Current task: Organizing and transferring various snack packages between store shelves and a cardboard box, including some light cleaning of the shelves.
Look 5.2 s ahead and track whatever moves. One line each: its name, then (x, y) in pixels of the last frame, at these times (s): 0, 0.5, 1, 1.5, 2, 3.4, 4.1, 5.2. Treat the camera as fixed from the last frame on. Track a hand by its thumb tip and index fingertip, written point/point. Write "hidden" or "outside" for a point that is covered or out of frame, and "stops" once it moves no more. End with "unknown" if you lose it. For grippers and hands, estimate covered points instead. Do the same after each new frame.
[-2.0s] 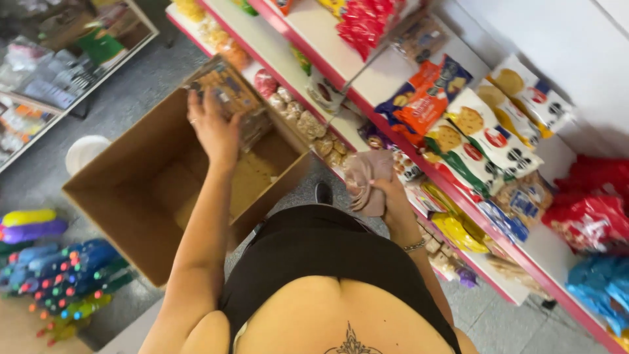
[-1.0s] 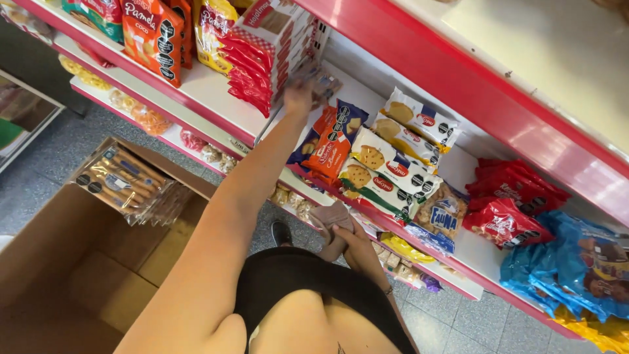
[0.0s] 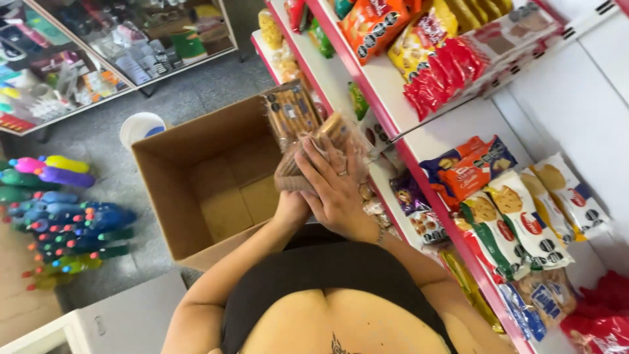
mauve cleaning cloth: (298, 169) (345, 158) (397, 201) (403, 220) (399, 205) (410, 217) (404, 211) (402, 203)
clear pack of biscuit sticks: (332, 143) (247, 156) (255, 154) (263, 152) stops
left hand: (319, 172)/(296, 129) (235, 166)/(224, 153) (256, 157)/(234, 160) (265, 156)/(252, 154) (292, 112)/(277, 121) (287, 120)/(276, 125) (256, 145)/(232, 143) (399, 234)/(407, 211)
right hand: (296, 188)/(295, 153) (364, 139)/(363, 132) (421, 187)/(422, 180) (428, 208)/(428, 201) (422, 193)/(422, 184) (439, 208)/(437, 198) (407, 217)/(426, 201) (389, 238)/(398, 208)

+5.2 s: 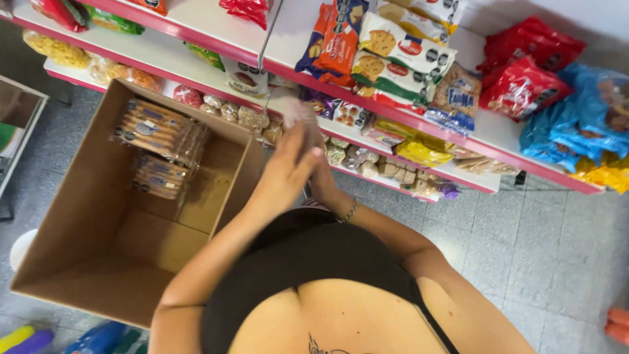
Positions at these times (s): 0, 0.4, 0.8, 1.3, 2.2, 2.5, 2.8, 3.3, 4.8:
mauve cleaning cloth: (300, 120) (365, 111) (389, 100) (398, 84) (224, 173) (209, 186) (254, 184) (318, 197) (339, 93)
orange and blue cake pack: (341, 41) (341, 41) (338, 30) (341, 37) (207, 230) (177, 241) (116, 251) (163, 206) (159, 211)
orange and blue cake pack: (317, 41) (317, 41) (317, 41) (317, 41) (317, 41) (317, 41) (317, 41) (317, 41) (273, 61)
left hand: (316, 150)/(310, 124) (326, 78)/(325, 81) (325, 69)/(325, 75) (323, 61)/(330, 63) (167, 253)/(176, 248) (136, 265)/(137, 264) (53, 264)/(62, 264) (141, 183)/(138, 183) (276, 95)/(278, 95)
right hand: (315, 158)/(304, 126) (399, 86)/(362, 85) (409, 77)/(380, 85) (411, 77)/(392, 79) (226, 155)/(233, 170) (214, 168)/(216, 181) (254, 151)/(257, 165) (325, 176)/(312, 178) (337, 110)/(342, 85)

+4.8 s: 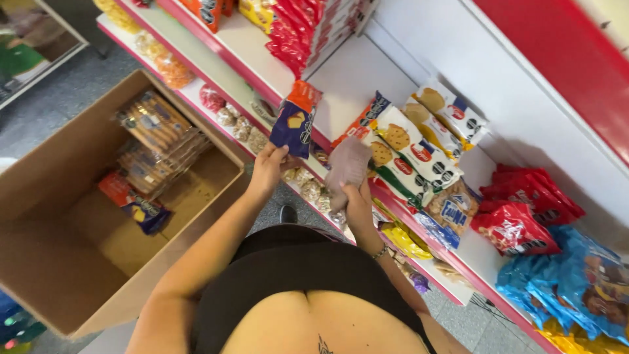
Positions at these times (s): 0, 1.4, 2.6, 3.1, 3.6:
mauve cleaning cloth: (347, 169) hidden hidden hidden (33, 245)
orange and blue cake pack: (297, 119) (156, 249) outside outside outside
left hand: (288, 147)/(291, 147) (104, 287)/(124, 286) (43, 313)/(55, 268) outside/(21, 265) outside
right hand: (338, 185)/(352, 162) (204, 157)/(186, 155) unknown

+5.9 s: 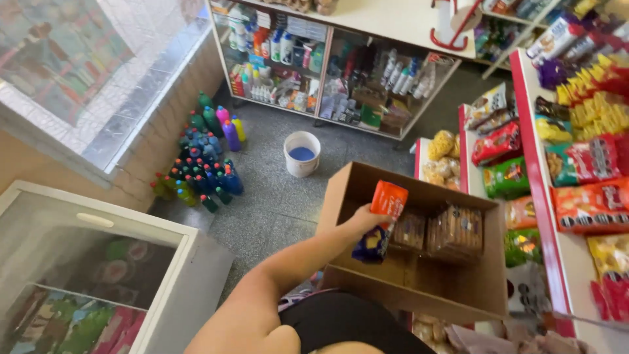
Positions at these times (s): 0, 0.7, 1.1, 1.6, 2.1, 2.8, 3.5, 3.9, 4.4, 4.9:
mauve cleaning cloth: (482, 341) outside outside outside outside (564, 308) (486, 326) (550, 305) (572, 318) (593, 352)
orange and blue cake pack: (380, 221) (354, 221) stops
orange and blue cake pack: hidden outside outside outside outside (540, 337) (493, 292) (492, 301) (509, 325) (472, 299)
left hand: (398, 222)/(388, 213) (360, 218)/(341, 206) (452, 230)/(458, 210) outside outside/(567, 345) (530, 342)/(529, 345) (448, 272)/(443, 256) (445, 249)/(458, 252) (486, 328)/(485, 300) (455, 297)/(451, 283)
right hand: (548, 323)/(514, 315) outside outside outside outside (582, 322)/(568, 309) (557, 290)/(539, 298) (574, 302)/(544, 302) (590, 317)/(564, 313) outside

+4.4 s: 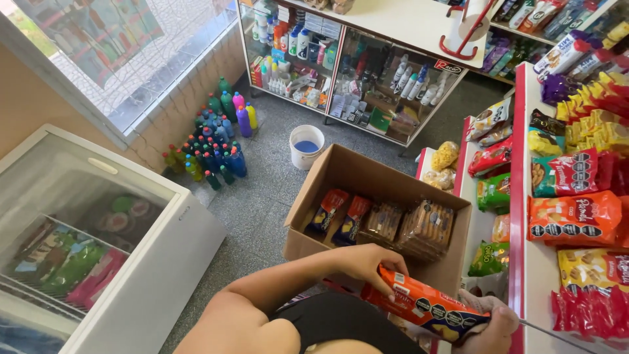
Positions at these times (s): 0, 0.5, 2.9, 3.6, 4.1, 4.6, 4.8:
mauve cleaning cloth: (486, 307) (501, 342) hidden outside outside outside outside
orange and blue cake pack: (426, 305) (404, 278) (347, 211) stops
left hand: (393, 297)/(407, 278) (383, 274)/(388, 264) outside/(498, 336) outside outside outside outside
right hand: (501, 307)/(482, 302) outside/(557, 336) unknown

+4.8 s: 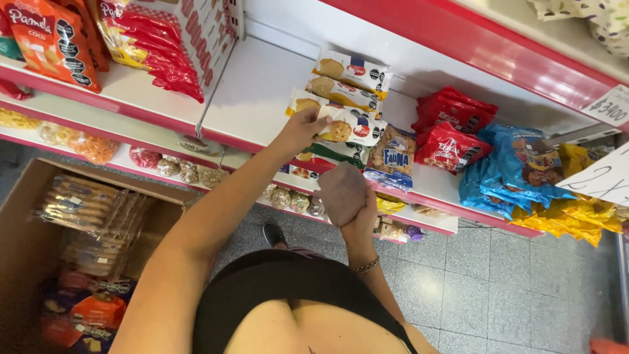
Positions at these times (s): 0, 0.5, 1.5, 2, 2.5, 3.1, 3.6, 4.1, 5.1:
mauve cleaning cloth: (343, 193) (292, 174) (220, 197) (252, 192) (282, 206) (312, 209) (243, 169) (217, 186) (259, 192)
white and green cake pack: (349, 128) (338, 166) outside (25, 302) stops
white and green cake pack: (334, 153) (334, 153) (334, 153) (334, 153) (334, 153) (320, 141) (226, 193) (189, 246) (52, 305)
left hand: (332, 116)/(326, 122) (299, 177)/(308, 167) outside outside (241, 157)/(241, 146) (286, 127)/(280, 130) (233, 199)/(241, 193) (143, 287)/(152, 273) (64, 307)/(1, 319)
right hand: (376, 183)/(355, 178) (288, 198)/(304, 158) (212, 173)/(213, 178) (250, 183)/(255, 182) (290, 201)/(293, 208) (324, 200)/(324, 201) (244, 194)/(246, 167) (207, 171)/(212, 168) (250, 179)/(254, 177)

